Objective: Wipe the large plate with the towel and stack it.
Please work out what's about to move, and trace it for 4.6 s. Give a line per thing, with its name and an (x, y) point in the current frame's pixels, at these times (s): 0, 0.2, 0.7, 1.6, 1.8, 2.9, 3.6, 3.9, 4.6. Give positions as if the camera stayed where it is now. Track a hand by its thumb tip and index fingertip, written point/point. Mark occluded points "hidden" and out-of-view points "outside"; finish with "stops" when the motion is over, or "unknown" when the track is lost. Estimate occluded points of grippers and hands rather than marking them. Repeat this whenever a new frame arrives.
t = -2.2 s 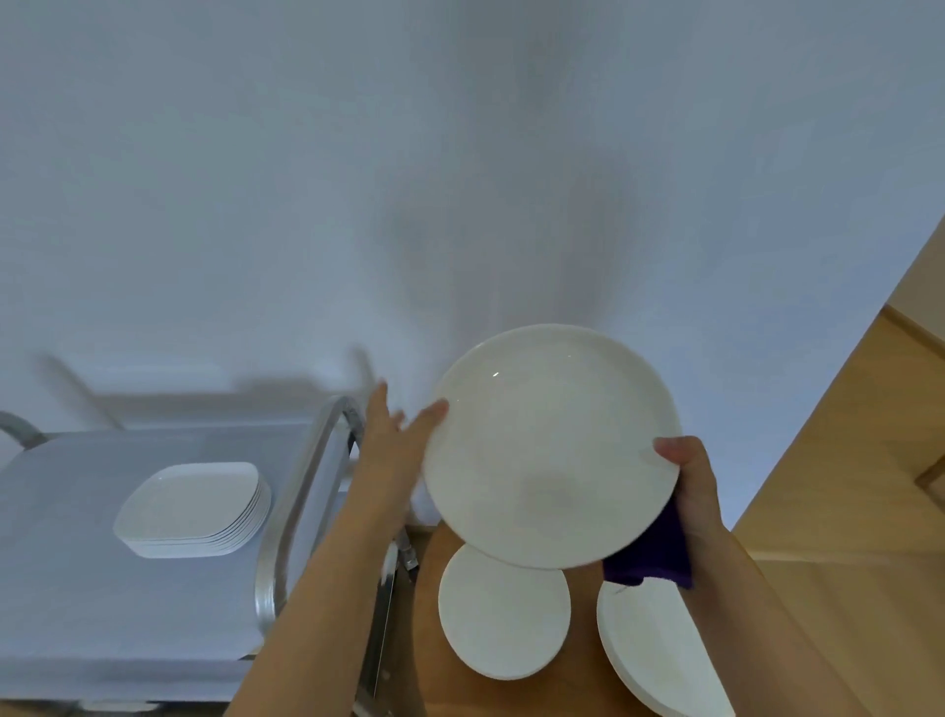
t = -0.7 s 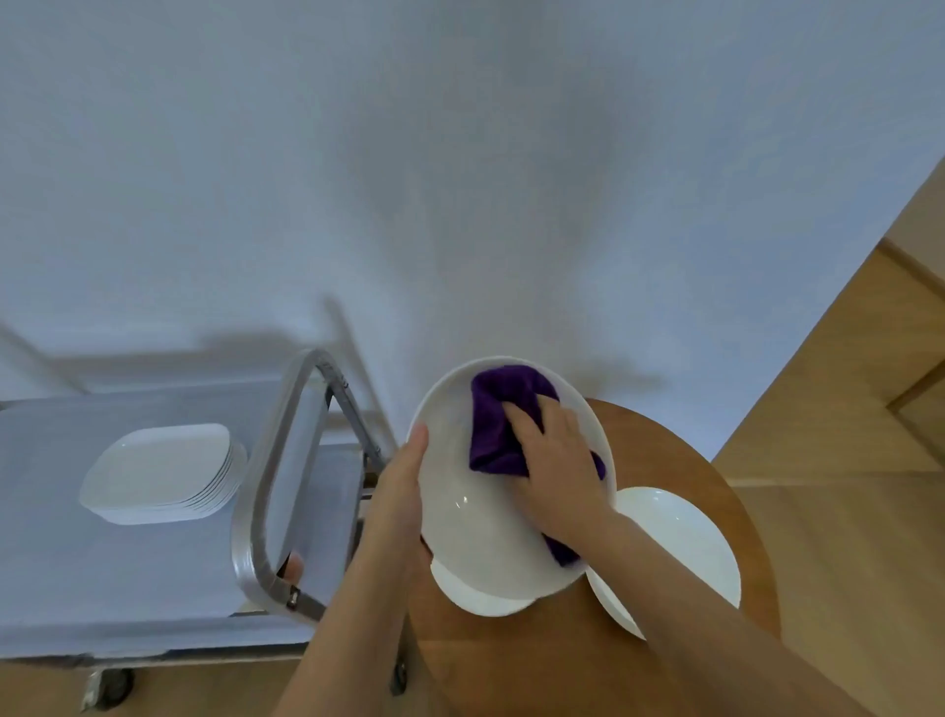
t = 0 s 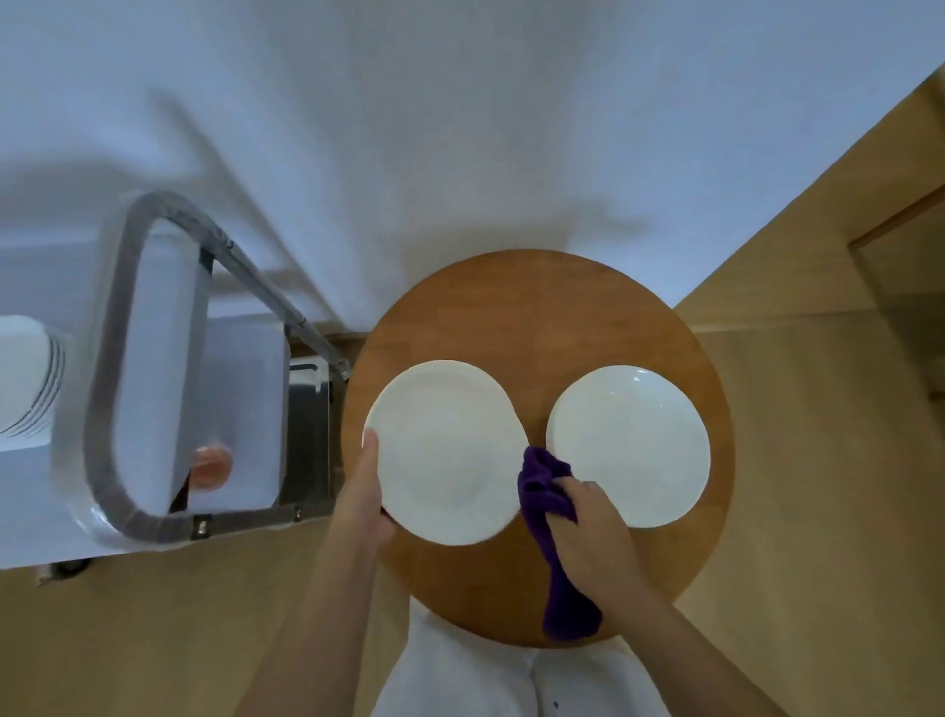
purple towel: (552, 532) (562, 533) (545, 489) (647, 489) (663, 497) (701, 427) (451, 426) (511, 425) (514, 406)
large round white plate: (631, 445) (631, 445) (631, 445) (630, 442) (633, 439) (671, 427) (512, 340) (483, 376) (465, 353)
left hand: (386, 418)/(414, 422) (383, 409)/(412, 413) (367, 432)/(341, 437) (565, 439)/(555, 445) (558, 426)/(555, 442) (574, 374)/(605, 385) (312, 307)/(415, 305) (287, 270)/(377, 274) (271, 260)/(336, 266)
right hand: (543, 496)/(535, 492) (558, 493)/(555, 493) (540, 454)/(540, 445) (649, 464)/(646, 451) (663, 473)/(656, 459) (668, 404)/(743, 363) (398, 447)/(351, 346) (505, 480)/(475, 432) (515, 491)/(483, 412)

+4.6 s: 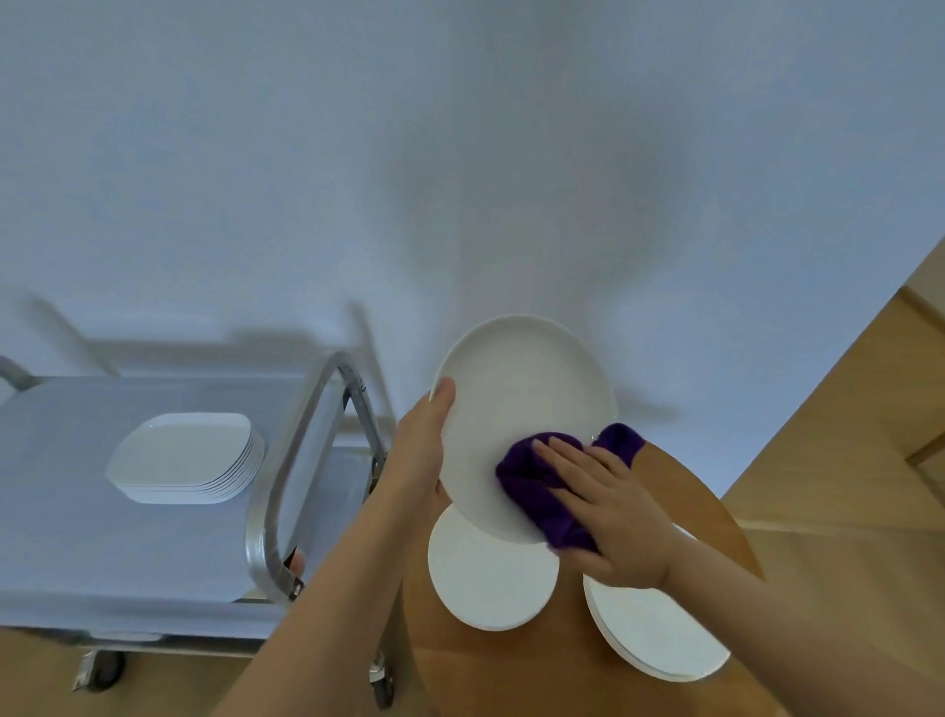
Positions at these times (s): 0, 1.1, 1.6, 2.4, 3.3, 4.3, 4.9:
purple towel: (549, 480) (541, 515) (621, 508) (516, 387) (627, 443) (559, 480) (606, 517)
large round white plate: (524, 427) (507, 446) (539, 417) (506, 442) (532, 398) (523, 411) (535, 444)
left hand: (440, 377)/(464, 386) (440, 361)/(466, 386) (482, 427)/(477, 413) (516, 432)/(499, 420) (532, 412)/(477, 382) (550, 428)/(575, 439) (569, 520)/(550, 430)
right hand: (547, 538)/(530, 484) (535, 544)/(516, 509) (594, 455)/(586, 417) (489, 375)/(486, 324) (611, 377)/(609, 374) (566, 411)/(562, 407) (587, 441)/(575, 444)

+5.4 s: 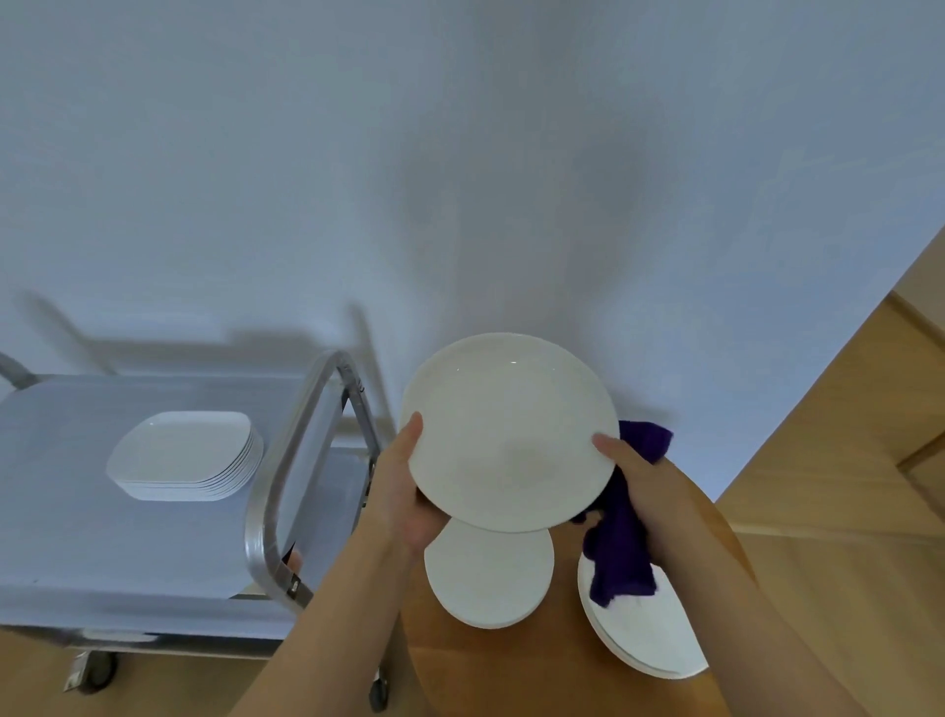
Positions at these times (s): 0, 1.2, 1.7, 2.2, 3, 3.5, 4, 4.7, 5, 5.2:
purple towel: (623, 517) (530, 456) (522, 611) (559, 593) (569, 604) (619, 613) (683, 621) (692, 628) (694, 600) (674, 557)
large round white plate: (511, 432) (498, 481) (471, 531) (481, 566) stops
large round white plate: (647, 614) (647, 614) (647, 614) (647, 614) (647, 614) (647, 614) (648, 597) (650, 580) (649, 565) (656, 551)
left hand: (423, 412)/(456, 403) (451, 439)/(470, 433) (423, 483)/(427, 488) (434, 529)/(440, 539) (437, 552)/(408, 560) (539, 561)/(524, 552) (590, 567)/(580, 579) (600, 532)/(602, 543) (592, 508)/(605, 523) (582, 491)/(604, 509)
right hand: (593, 434)/(594, 452) (527, 465)/(516, 421) (504, 583)/(490, 573) (554, 552)/(562, 550) (558, 572)/(566, 564) (610, 577)/(618, 570) (674, 580)/(699, 570) (702, 570)/(692, 586) (699, 546)/(694, 551) (680, 489)/(685, 476)

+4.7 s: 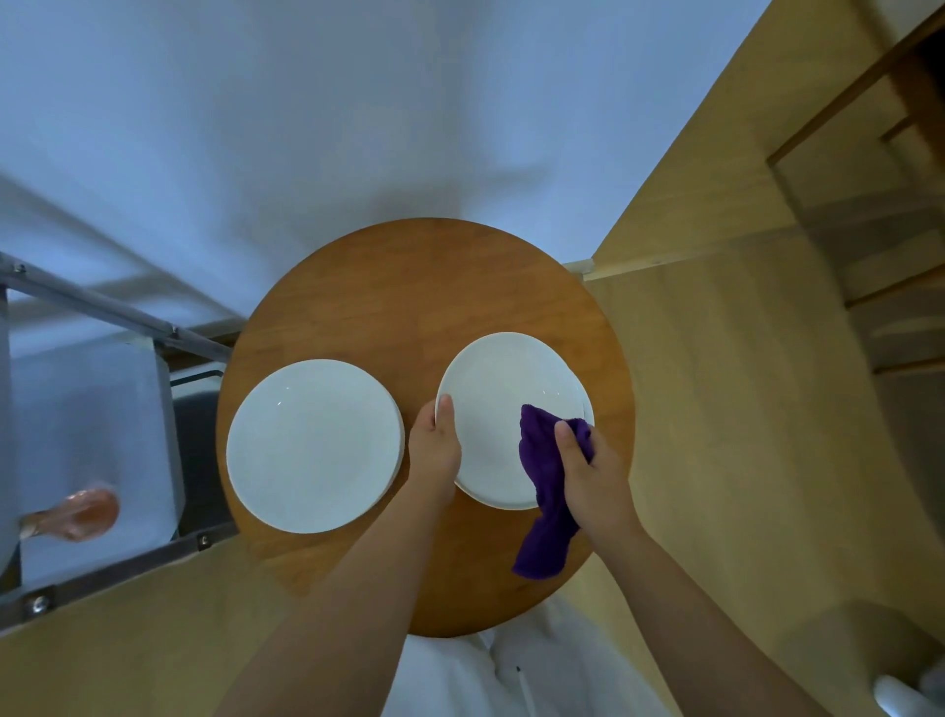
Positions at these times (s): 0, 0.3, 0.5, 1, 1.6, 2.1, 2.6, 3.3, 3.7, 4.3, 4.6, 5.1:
purple towel: (549, 485) (548, 470) (513, 455) (386, 439) (194, 542) (311, 370) (95, 592) (270, 523) (284, 529) outside (415, 477) outside
large round white plate: (511, 418) (501, 423) (498, 429) (366, 465) (114, 435) (169, 515) (65, 483) (165, 461) (132, 513) (129, 595) (43, 553) (63, 639)
left hand: (444, 391)/(452, 394) (417, 383)/(443, 388) (383, 385)/(424, 395) (149, 440)/(273, 412) outside/(36, 371) outside/(31, 424) outside outside/(28, 388) outside outside/(106, 458) outside (106, 606)/outside
right hand: (559, 418)/(550, 431) (552, 404)/(548, 406) (515, 364)/(527, 327) (311, 344)/(349, 271) (58, 629)/(17, 542) (185, 375)/(224, 291) outside (158, 562)/(34, 517) (310, 564)/(213, 550) outside/(137, 559) (316, 371)/(373, 371) outside

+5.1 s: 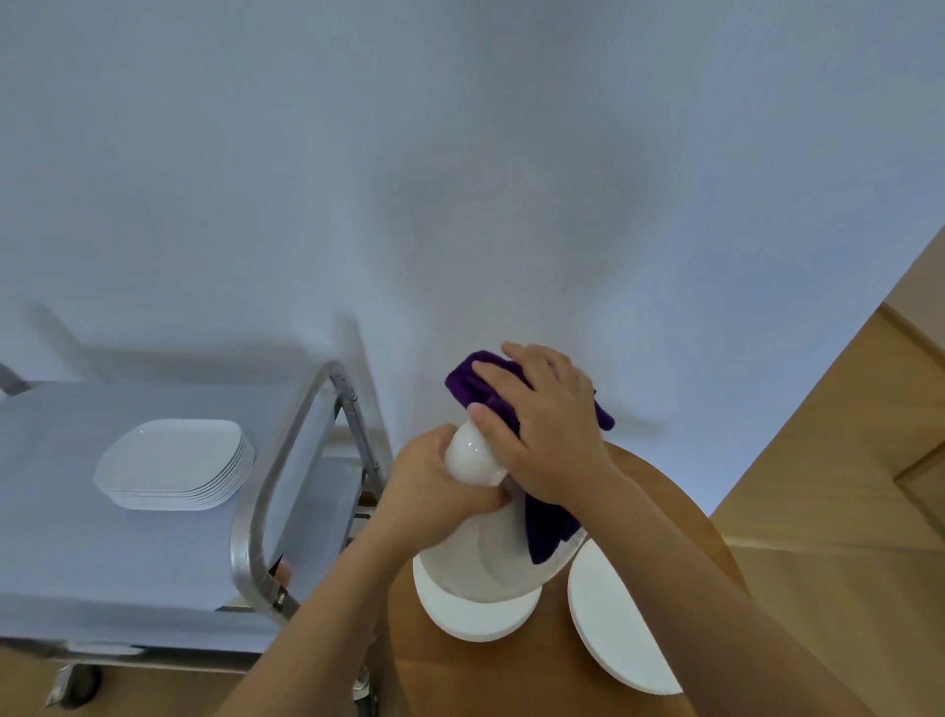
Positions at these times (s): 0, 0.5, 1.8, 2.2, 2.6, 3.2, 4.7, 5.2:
purple towel: (520, 429) (594, 439) (589, 490) (550, 502) (582, 485) (575, 524) (573, 431) (521, 518)
large round white plate: (499, 495) (518, 461) (517, 423) (530, 419) (524, 451) (533, 417) (541, 456) (492, 446)
left hand: (513, 492)/(487, 446) (502, 461)/(473, 415) (487, 380)/(508, 378) (564, 428)/(587, 445) (541, 445)/(555, 432) (585, 463)/(587, 430) (458, 412)/(490, 402) (400, 390)/(435, 400)
right hand: (481, 400)/(482, 372) (600, 366)/(600, 330) (594, 425)/(609, 414) (573, 413)/(569, 383) (559, 373)/(545, 351) (585, 422)/(539, 441) (566, 381)/(582, 357) (470, 530)/(462, 496)

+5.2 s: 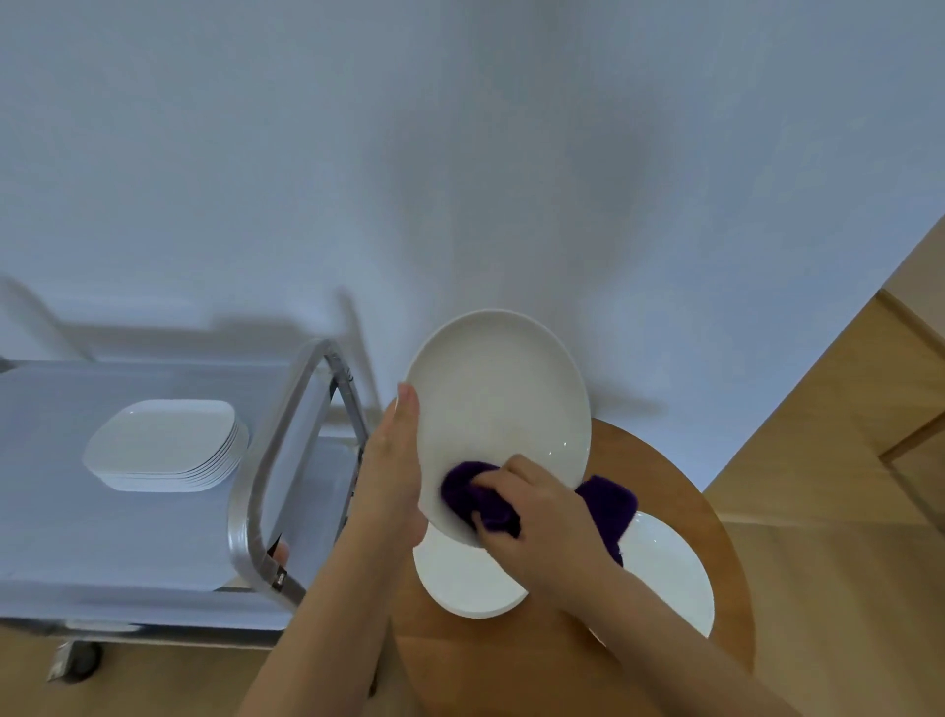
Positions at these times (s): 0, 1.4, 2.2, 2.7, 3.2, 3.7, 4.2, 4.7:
purple towel: (524, 500) (545, 606) (555, 607) (625, 609) (674, 620) (694, 630) (697, 645) (643, 564)
large round white plate: (496, 427) (467, 540) (475, 554) (472, 541) stops
large round white plate: (657, 577) (657, 577) (657, 577) (657, 577) (638, 576) (634, 578) (636, 571) (616, 521)
left hand: (402, 371)/(437, 381) (409, 512)/(421, 533) (419, 544)/(401, 551) (582, 573)/(565, 576) (575, 564)/(574, 583) (580, 578)/(570, 572) (584, 533)/(580, 542) (551, 482)/(558, 495)
right hand: (474, 512)/(465, 478) (542, 564)/(547, 547) (551, 570)/(561, 552) (623, 570)/(633, 556) (672, 583)/(676, 571) (694, 587)/(697, 578) (695, 603)/(698, 594) (645, 521)/(685, 496)

